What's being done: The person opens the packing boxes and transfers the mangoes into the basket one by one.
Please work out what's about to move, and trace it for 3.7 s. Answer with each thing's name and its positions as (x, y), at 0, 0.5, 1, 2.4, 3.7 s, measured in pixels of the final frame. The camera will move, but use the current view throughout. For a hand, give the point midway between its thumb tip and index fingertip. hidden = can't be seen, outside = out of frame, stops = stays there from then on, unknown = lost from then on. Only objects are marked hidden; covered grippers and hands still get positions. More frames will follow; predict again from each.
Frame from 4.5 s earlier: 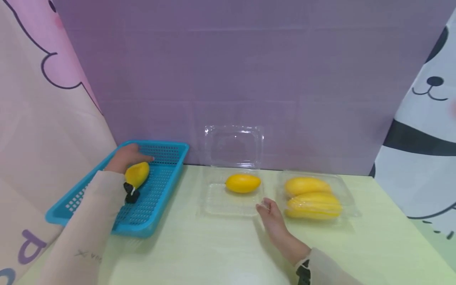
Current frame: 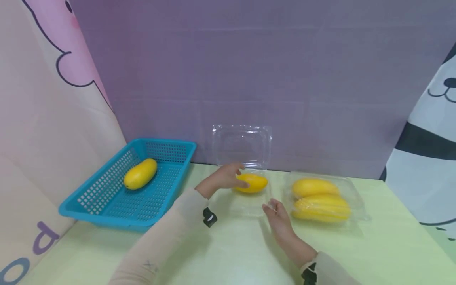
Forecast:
small orange-yellow mango: (251, 184) (251, 183) (251, 184) (249, 184) (225, 164)
left hand: (248, 177) (250, 179) (252, 181) (250, 185) (229, 164)

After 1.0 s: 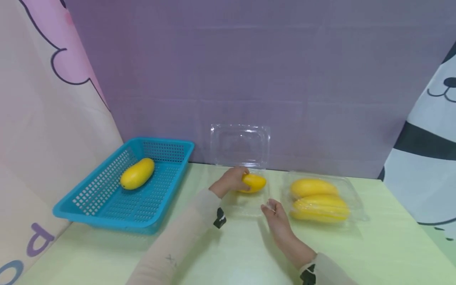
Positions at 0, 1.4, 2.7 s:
small orange-yellow mango: (250, 184) (247, 184) (224, 163)
left hand: (251, 181) (249, 185) (228, 164)

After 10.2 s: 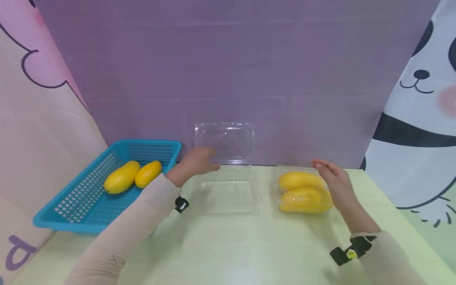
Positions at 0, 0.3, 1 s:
left hand: (219, 161) (227, 167) (257, 173)
right hand: (314, 163) (340, 170) (350, 187)

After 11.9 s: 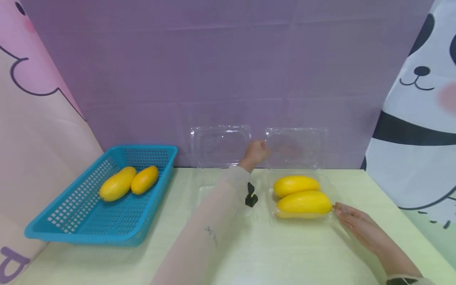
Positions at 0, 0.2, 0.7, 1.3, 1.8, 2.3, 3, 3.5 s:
left hand: (269, 150) (270, 152) (274, 164) (297, 180) (309, 196) (306, 203) (305, 202) (304, 196)

